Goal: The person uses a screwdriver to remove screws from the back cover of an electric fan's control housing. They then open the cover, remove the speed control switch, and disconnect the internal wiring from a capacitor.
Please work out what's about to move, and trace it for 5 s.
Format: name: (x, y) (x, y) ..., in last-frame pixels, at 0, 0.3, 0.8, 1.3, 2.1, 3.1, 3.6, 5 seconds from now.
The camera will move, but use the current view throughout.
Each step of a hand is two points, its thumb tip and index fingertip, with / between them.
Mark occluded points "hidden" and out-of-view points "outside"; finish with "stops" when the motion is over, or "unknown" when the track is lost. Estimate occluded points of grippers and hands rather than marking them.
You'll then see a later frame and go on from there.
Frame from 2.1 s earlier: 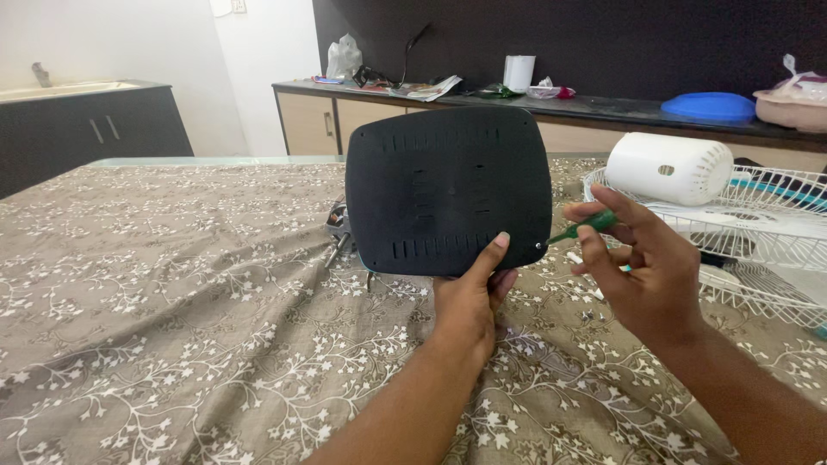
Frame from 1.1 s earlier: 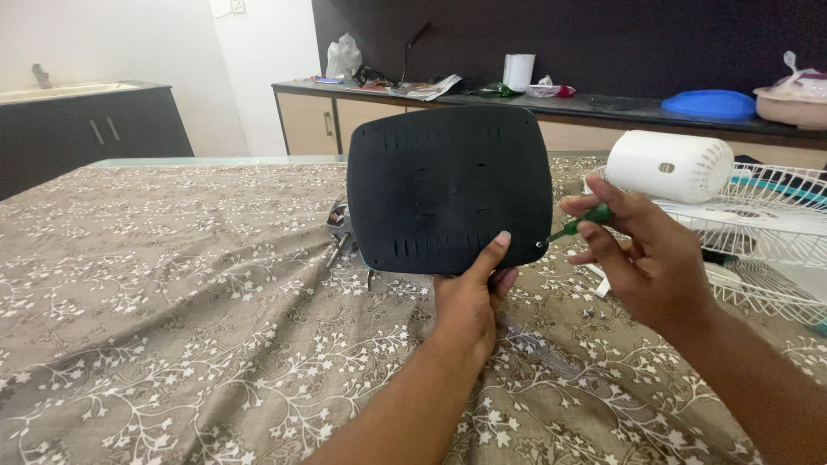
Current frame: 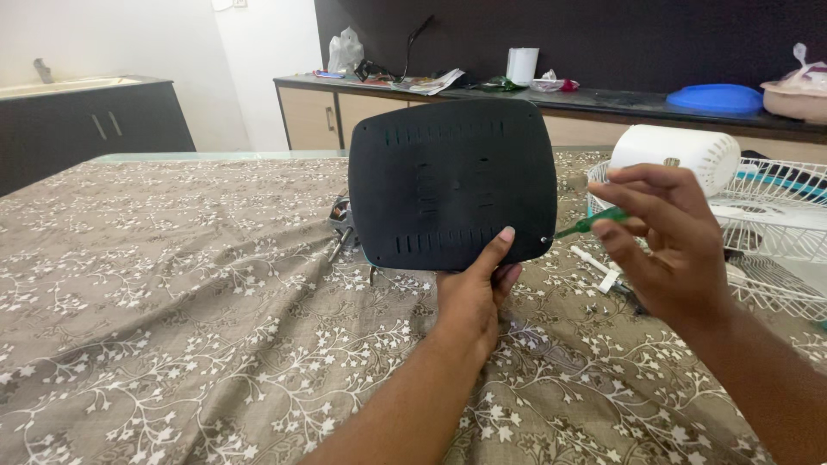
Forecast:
green screwdriver: (591, 222) (582, 220) (586, 214) (584, 225) (582, 220) (580, 226) (573, 221) (576, 220)
right hand: (596, 222)/(594, 188) (592, 217)/(590, 195) (597, 228)/(603, 185) (588, 235)/(589, 203) (594, 215)/(592, 181) (587, 231)/(593, 178) (568, 233)/(572, 186) (579, 230)/(580, 191)

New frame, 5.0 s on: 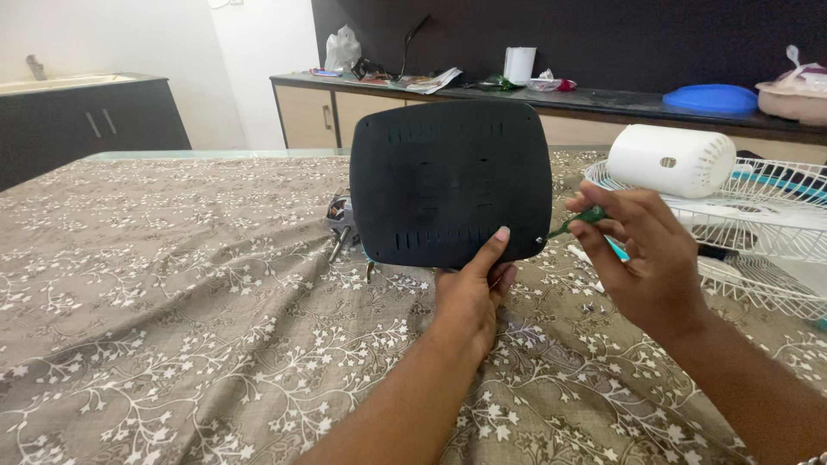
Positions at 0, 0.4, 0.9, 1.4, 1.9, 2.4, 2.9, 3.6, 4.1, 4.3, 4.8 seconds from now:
black vented base cover: (451, 185) (450, 188) (445, 185) (452, 185) (454, 187) (453, 187) (455, 187) (460, 192) (478, 195) (474, 196) (459, 216)
teal fan base with motor: (355, 232) (354, 235) (352, 235) (356, 233) (358, 232) (358, 231) (360, 229) (365, 227) (398, 201) (394, 200) (367, 210)
green screwdriver: (575, 221) (574, 223) (580, 234) (557, 240) (555, 232) (561, 234) (562, 232) (561, 231) (650, 288) (647, 285) (660, 292)
left hand: (505, 238)/(470, 240) (504, 240)/(470, 237) (504, 238)/(470, 241) (506, 239)/(477, 235) (507, 242)/(470, 240) (507, 240)/(474, 236) (509, 241)/(480, 243) (495, 243)/(490, 247) (472, 238)/(478, 256) (458, 228)/(441, 228) (398, 206)/(343, 206)
right hand: (577, 231)/(579, 193) (575, 233)/(579, 186) (541, 240)/(566, 254) (536, 238)/(557, 247) (537, 253)/(556, 248) (527, 243)/(551, 253) (528, 256)/(563, 258) (535, 252)/(545, 241) (620, 240)/(602, 249) (632, 253)/(608, 253) (646, 311)/(655, 277)

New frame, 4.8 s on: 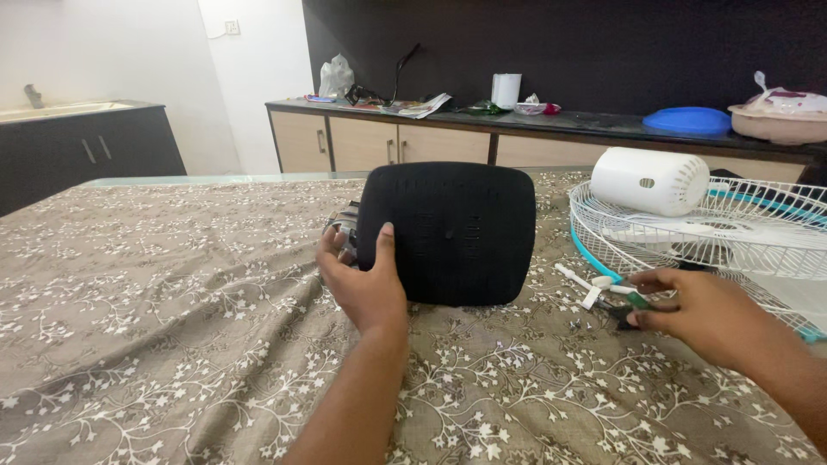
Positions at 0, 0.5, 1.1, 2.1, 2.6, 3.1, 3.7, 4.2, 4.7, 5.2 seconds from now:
black vented base cover: (447, 234) (440, 231) (450, 233) (443, 256) (505, 358) (493, 375) stops
teal fan base with motor: (358, 230) hidden hidden (447, 233) stops
green screwdriver: (641, 304) (697, 364) stops
bunch of small silver screws: (576, 324) (576, 324) (576, 324) (576, 324) (576, 324) (576, 324) hidden hidden (573, 328) (557, 308)
left hand: (388, 225)/(335, 226) (414, 229)/(341, 197) (411, 194)/(361, 173) (408, 258)/(389, 210) (418, 447)/(469, 381) (454, 334)/(455, 304) (455, 283)/(453, 273) (438, 272)/(439, 269) stops
right hand: (631, 322)/(638, 288) (629, 320)/(648, 296) (516, 258)/(532, 257) (543, 271)/(541, 268) (580, 318)/(571, 315) (576, 334)/(572, 313) (576, 329)/(567, 321) (591, 332)/(575, 323) (580, 338)/(572, 322) (556, 321)/(555, 303)

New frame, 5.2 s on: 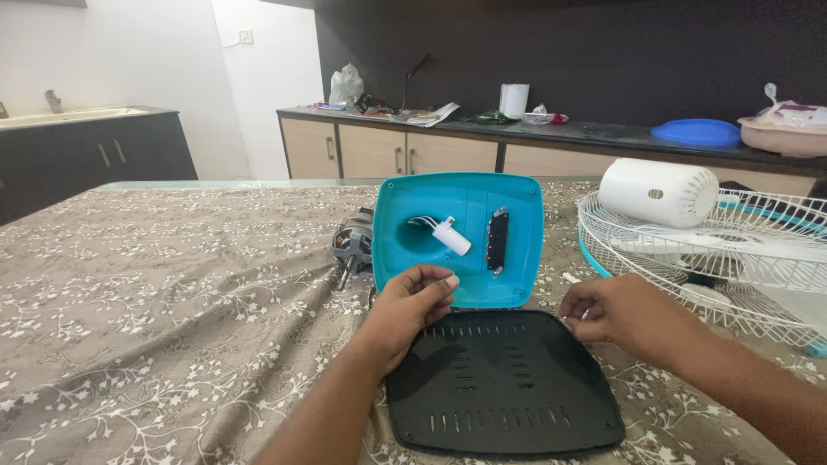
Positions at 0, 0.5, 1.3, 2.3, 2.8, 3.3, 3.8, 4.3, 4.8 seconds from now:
black vented base cover: (503, 382) (503, 382) (503, 382) (503, 382) (492, 383) (462, 389) (300, 395) (214, 371) (220, 373)
bunch of small silver screws: (566, 319) (230, 305) stops
left hand: (451, 282)/(452, 280) (452, 285)/(452, 282) (453, 284)/(453, 283) (456, 295)/(445, 287) (404, 331)/(377, 317) (363, 337)/(366, 336) (186, 363)/(190, 368) (92, 395)/(107, 414) (100, 398)/(67, 425)
right hand: (564, 331)/(564, 314) (587, 326)/(580, 313) (597, 340)/(611, 341) (568, 322)/(580, 325) (559, 349)/(576, 358) (533, 339)/(544, 351) (503, 340)/(524, 346) (502, 343)/(524, 347) (514, 344)/(531, 344)

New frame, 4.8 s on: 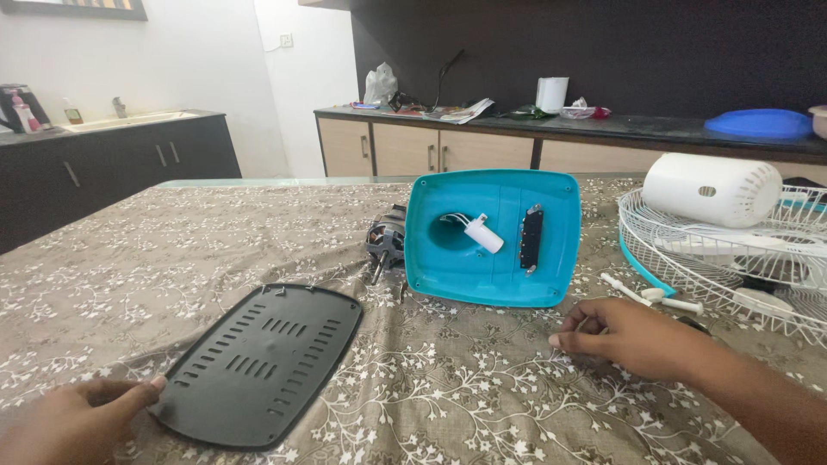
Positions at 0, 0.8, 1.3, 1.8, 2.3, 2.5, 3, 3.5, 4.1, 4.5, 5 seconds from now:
teal fan base with motor: (492, 238) (492, 238) (493, 234) (509, 255) (519, 263) (520, 259) (519, 251) stops
green screwdriver: (732, 357) (732, 357) (746, 343) (680, 252) (552, 289) (554, 275) (545, 264) (543, 263) (528, 244) (534, 237) (550, 243)
white cylindrical capacitor: (485, 235) (485, 235) (485, 235) (485, 235) (485, 235) (516, 257) (511, 248) (506, 251) (512, 255) stops
left hand: (156, 381)/(128, 404) (344, 262)/(333, 258) (427, 247)/(399, 223) (429, 276)/(414, 250) (502, 265)/(507, 225) (498, 264)/(509, 237) (505, 253)/(511, 232) (505, 253)/(508, 238) (508, 255)/(515, 238) (501, 239)/(511, 233) (503, 247)/(505, 238)
right hand: (546, 341)/(564, 342) (714, 374)/(739, 358) (741, 369)/(745, 373) (690, 268)/(683, 268) (554, 283)/(538, 294) (556, 268)/(526, 284) (546, 258)/(514, 267) (543, 256)/(512, 263) (530, 249)/(518, 264) (503, 233)/(532, 240) (535, 254)/(531, 233)

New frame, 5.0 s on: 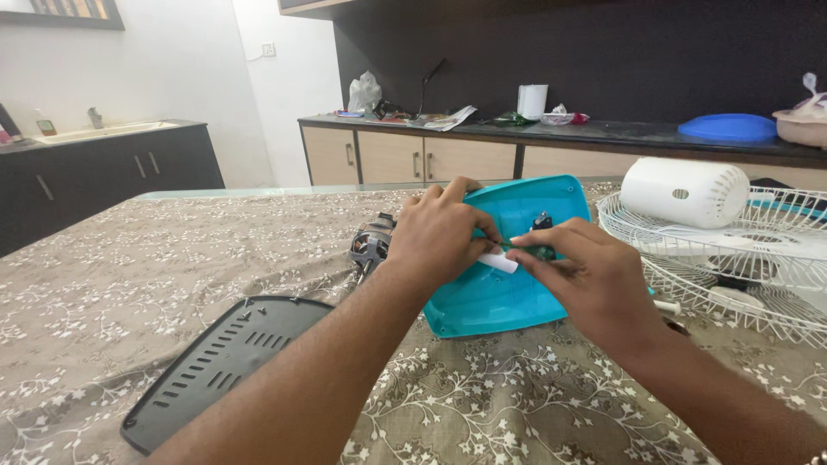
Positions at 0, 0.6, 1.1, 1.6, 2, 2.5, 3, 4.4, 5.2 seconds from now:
green screwdriver: (532, 252) (506, 247) (505, 247) (508, 249) (507, 250) (511, 249) (510, 251) (560, 273) (516, 309)
white cylindrical capacitor: (498, 261) (495, 262) (500, 263) (500, 262) (500, 263) (500, 263) (499, 262) (502, 265) (483, 298)
left hand: (490, 253)/(491, 244) (489, 253)/(496, 237) (492, 260)/(493, 244) (493, 262)/(492, 242) (492, 261)/(493, 241) (492, 262)/(496, 242) (492, 261)/(496, 242) (497, 259)/(492, 248) (471, 264)/(464, 256)
right hand: (521, 261)/(516, 239) (507, 279)/(501, 264) (521, 274)/(510, 247) (532, 275)/(522, 256) (529, 280)/(519, 257) (533, 282)/(520, 261) (533, 281)/(524, 265) (542, 271)/(544, 274) (495, 317)/(511, 315)

